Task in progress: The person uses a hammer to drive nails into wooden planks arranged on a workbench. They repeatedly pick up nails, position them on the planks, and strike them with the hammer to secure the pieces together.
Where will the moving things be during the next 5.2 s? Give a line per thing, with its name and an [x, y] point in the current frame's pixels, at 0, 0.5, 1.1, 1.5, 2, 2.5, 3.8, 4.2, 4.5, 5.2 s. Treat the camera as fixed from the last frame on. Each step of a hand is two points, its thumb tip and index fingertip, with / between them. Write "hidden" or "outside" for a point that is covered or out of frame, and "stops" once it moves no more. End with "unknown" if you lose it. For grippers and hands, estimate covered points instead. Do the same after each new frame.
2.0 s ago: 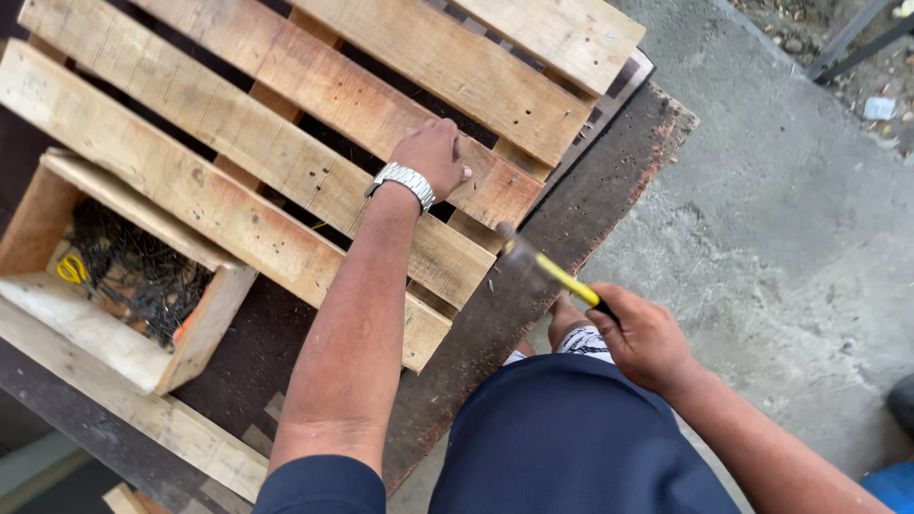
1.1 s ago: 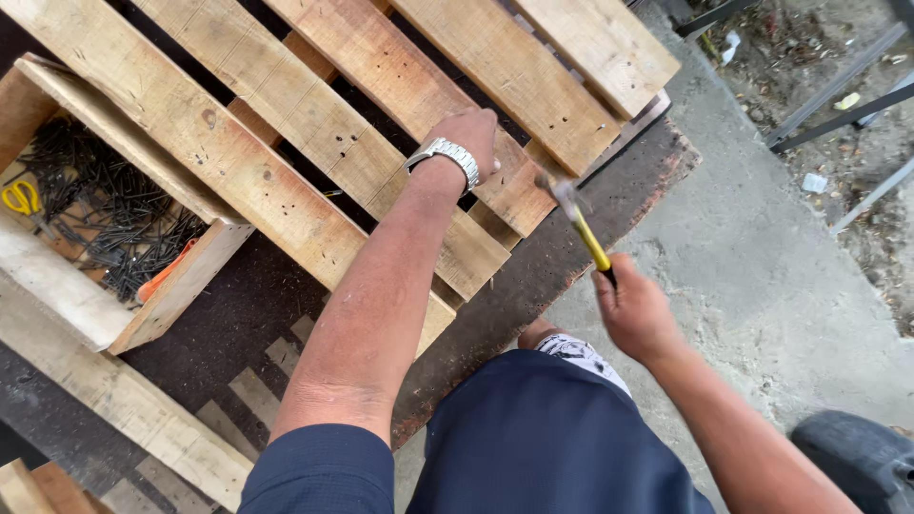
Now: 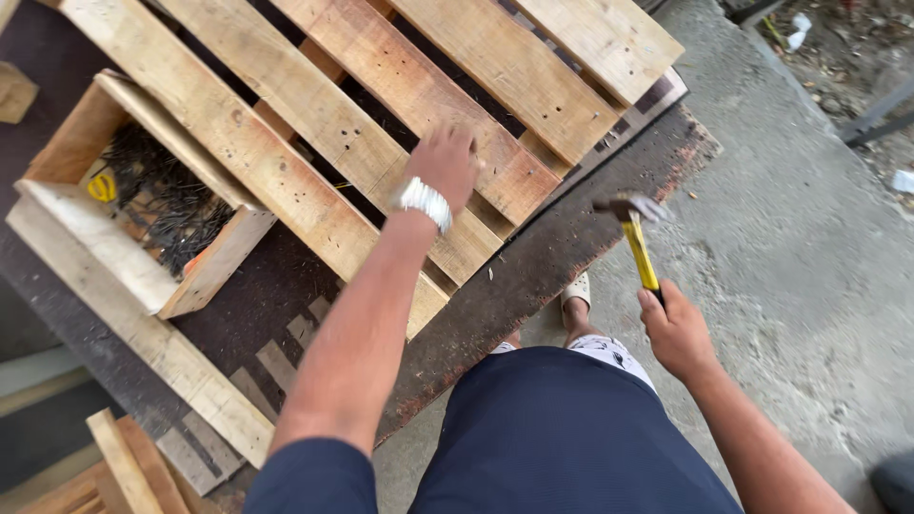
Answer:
claw hammer with yellow and black handle: [638, 250] [640, 241] [637, 227] [582, 243] [552, 243] [632, 264] [625, 304] [608, 341] [587, 348] [569, 327]
small bunch of dark nails: hidden hidden hidden hidden hidden [483, 356] [441, 305] [431, 243] [450, 234] [462, 234]
steel nail: hidden hidden hidden hidden hidden hidden [469, 302] [456, 231] [473, 222] [486, 223]
left hand: [486, 169]/[465, 157] [473, 277]/[430, 262] [472, 274]/[437, 262] [474, 275]/[440, 264] [474, 277]/[440, 265] [473, 345]/[476, 335] [455, 301]/[462, 299] [452, 244]/[449, 237] [467, 233]/[465, 225] [482, 236]/[480, 230]
right hand: [644, 297]/[652, 311] [664, 277]/[673, 278] [663, 257]/[676, 258] [613, 271]/[619, 267] [589, 265]/[601, 255] [663, 290]/[669, 285] [644, 333]/[656, 338] [617, 382]/[624, 393] [597, 387]/[607, 392] [572, 373]/[578, 371]

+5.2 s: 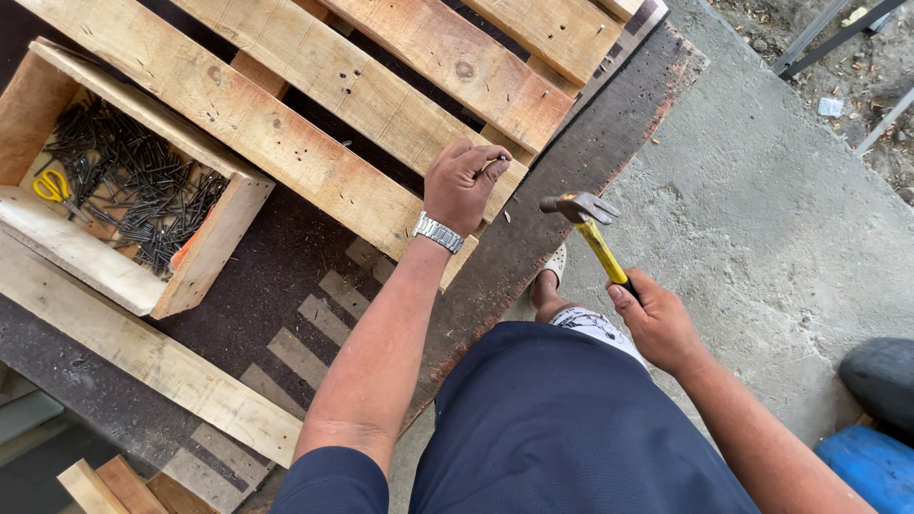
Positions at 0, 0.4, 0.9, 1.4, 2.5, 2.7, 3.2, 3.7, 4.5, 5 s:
claw hammer with yellow and black handle: [600, 248] [592, 214] [595, 207] [588, 205] [574, 208] [684, 162] [829, 211] [781, 246] [763, 268] [635, 262]
steel nail: [503, 157] [508, 162] [510, 165] [505, 166] [513, 172] [513, 172] [513, 172] [513, 172] [513, 172] hidden
left hand: [507, 164]/[504, 158] [510, 170]/[507, 162] [511, 173]/[507, 164] [504, 172]/[507, 161] [462, 99]/[463, 71] [462, 102]/[465, 70] [462, 101]/[463, 73] [462, 99]/[464, 74] [461, 98]/[466, 73] [458, 102]/[452, 81]
right hand: [613, 290]/[614, 290] [607, 258]/[608, 255] [595, 244]/[601, 239] [599, 252]/[605, 257] [597, 244]/[607, 246] [657, 242]/[656, 239] [702, 238]/[679, 242] [638, 246]/[638, 248] [633, 268]/[626, 261] [644, 298]/[657, 306]

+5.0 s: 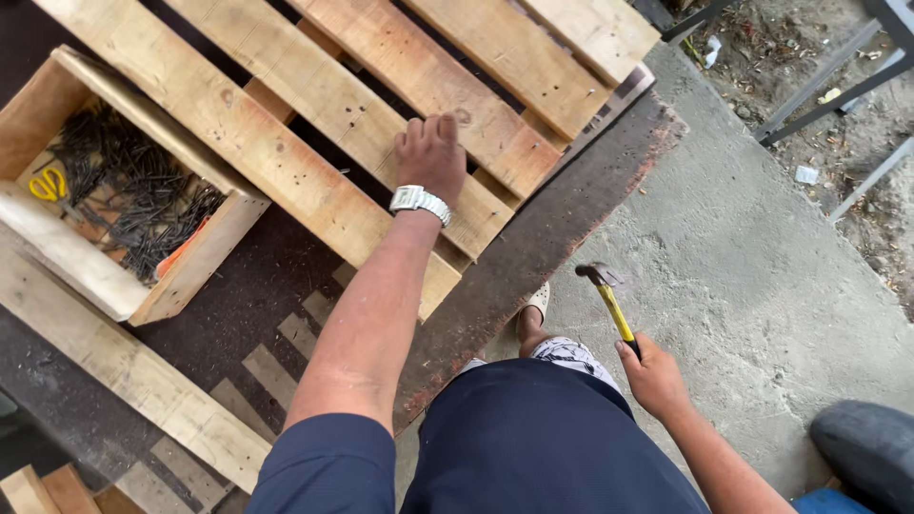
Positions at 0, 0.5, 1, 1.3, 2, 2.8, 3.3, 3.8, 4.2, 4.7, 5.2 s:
claw hammer with yellow and black handle: [613, 307] [677, 360] [693, 282] [670, 253] [673, 275] [677, 301] [626, 288] [638, 304] [647, 317] [644, 274] [626, 163]
small bunch of dark nails: hidden hidden [493, 348] [514, 377] [496, 320] hidden hidden hidden hidden [452, 38] hidden
left hand: [455, 142]/[450, 123] [441, 141]/[442, 131] [486, 335]/[482, 321] [505, 359]/[503, 346] [503, 305]/[502, 302] [455, 121]/[436, 77] [443, 94]/[430, 68] [438, 4]/[435, 1] [440, 15]/[439, 8] [463, 40]/[455, 30] [507, 45]/[502, 18]
right hand: [619, 343]/[631, 352] [676, 383]/[686, 380] [708, 302]/[714, 306] [682, 273]/[687, 271] [708, 306]/[704, 294] [673, 310]/[685, 306] [632, 319]/[647, 317] unknown

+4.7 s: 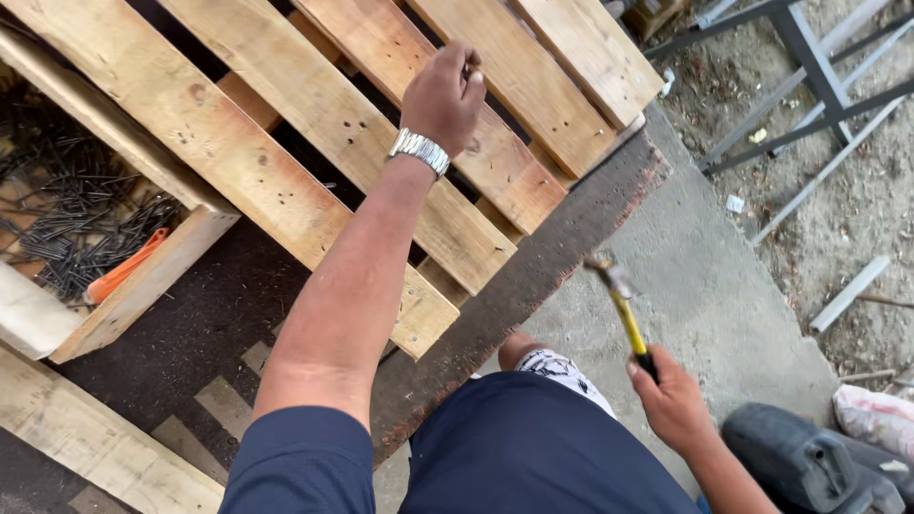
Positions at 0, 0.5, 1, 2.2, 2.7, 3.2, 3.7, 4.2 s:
claw hammer with yellow and black handle: [628, 320] [627, 218] [634, 185] [881, 304] [796, 311] [571, 250] [596, 284] [668, 210]
small bunch of dark nails: [467, 71] hidden hidden hidden hidden [485, 75] [552, 142] hidden
left hand: [478, 76]/[471, 64] [516, 81]/[515, 55] [512, 89]/[515, 53] [513, 93]/[514, 62] [506, 82]/[499, 65] [494, 68]/[491, 66] [575, 142]/[578, 139] [574, 156]/[570, 152]
right hand: [633, 369]/[637, 367] [622, 273]/[625, 278] [648, 221]/[656, 219] [801, 295]/[771, 296] [653, 268]/[648, 281] [578, 288]/[585, 291] [583, 333]/[589, 336] [652, 269]/[654, 267]

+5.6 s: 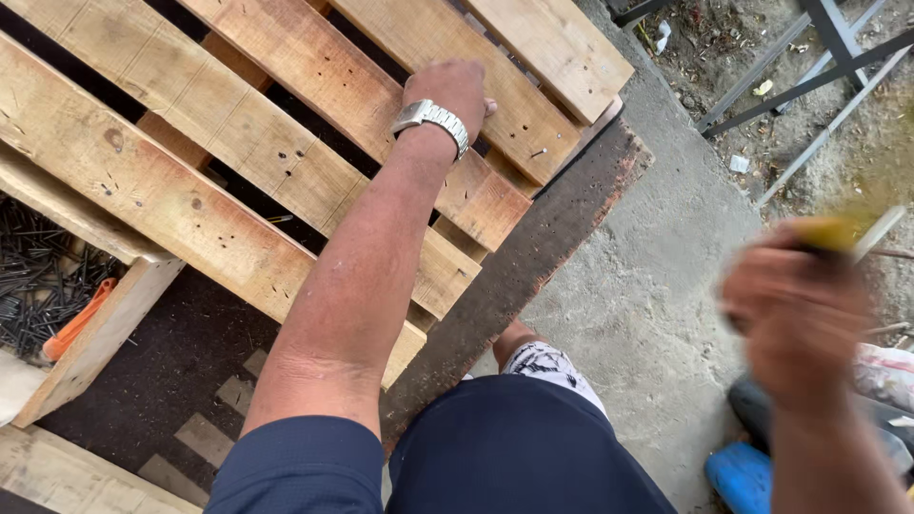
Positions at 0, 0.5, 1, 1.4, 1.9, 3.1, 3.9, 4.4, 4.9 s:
claw hammer with yellow and black handle: [843, 228] outside [800, 304] [830, 221] [568, 203] [541, 272] [796, 358] [776, 403] [829, 332]
small bunch of dark nails: hidden hidden hidden [371, 167] [407, 283] hidden hidden hidden hidden
left hand: [496, 103]/[472, 93] [493, 99]/[472, 83] [487, 100]/[464, 83] [360, 120]/[373, 112] [411, 241]/[432, 251] [481, 225]/[474, 224] [397, 188]/[396, 166] [381, 200]/[380, 171] [378, 202]/[383, 173]
right hand: [775, 273]/[757, 282] [805, 298]/[792, 289] [781, 292]/[748, 300] [746, 257]/[717, 253] [577, 254]/[588, 266] [557, 317]/[571, 323] [683, 400]/[666, 366] [801, 413]/[734, 375] [793, 353]/[748, 340]

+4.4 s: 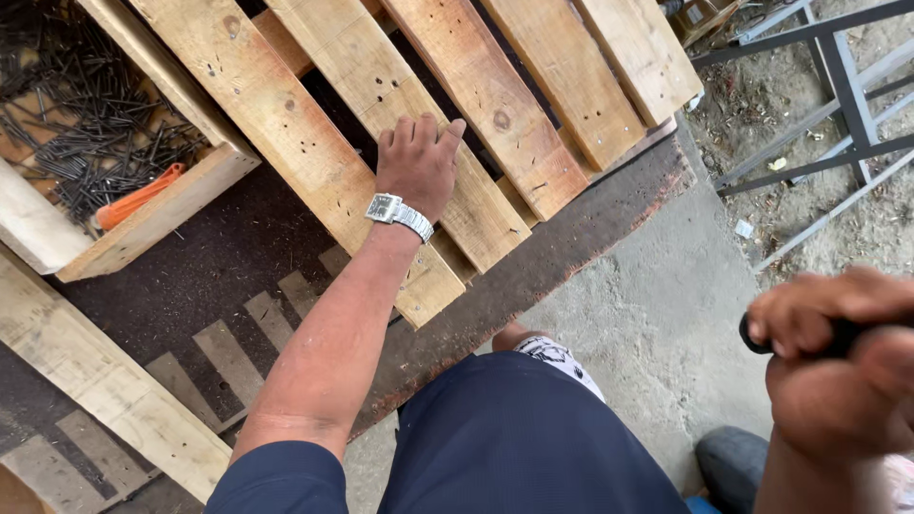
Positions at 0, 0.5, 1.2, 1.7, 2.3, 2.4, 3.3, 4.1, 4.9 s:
claw hammer with yellow and black handle: [843, 337] [881, 303] [615, 248] [581, 242] [579, 235] [582, 222] [562, 243] [839, 335] [547, 241]
small bunch of dark nails: hidden hidden hidden [388, 134] [391, 279] [395, 285] [441, 398] [423, 403] [437, 391]
left hand: [450, 148]/[456, 120] [447, 149]/[459, 122] [447, 148]/[459, 120] [397, 124]/[413, 124] [391, 252]/[408, 235] [392, 263]/[409, 241] [454, 384]/[461, 376] [437, 395]/[439, 386] [452, 382]/[456, 365]
right hand: [875, 336]/[796, 321] [847, 317]/[795, 314] [647, 279]/[643, 301] [602, 295]/[605, 300] [583, 274]/[594, 280] [594, 272]/[605, 277] [590, 283]/[598, 291] [778, 329]/[753, 337] [557, 285]/[572, 299]

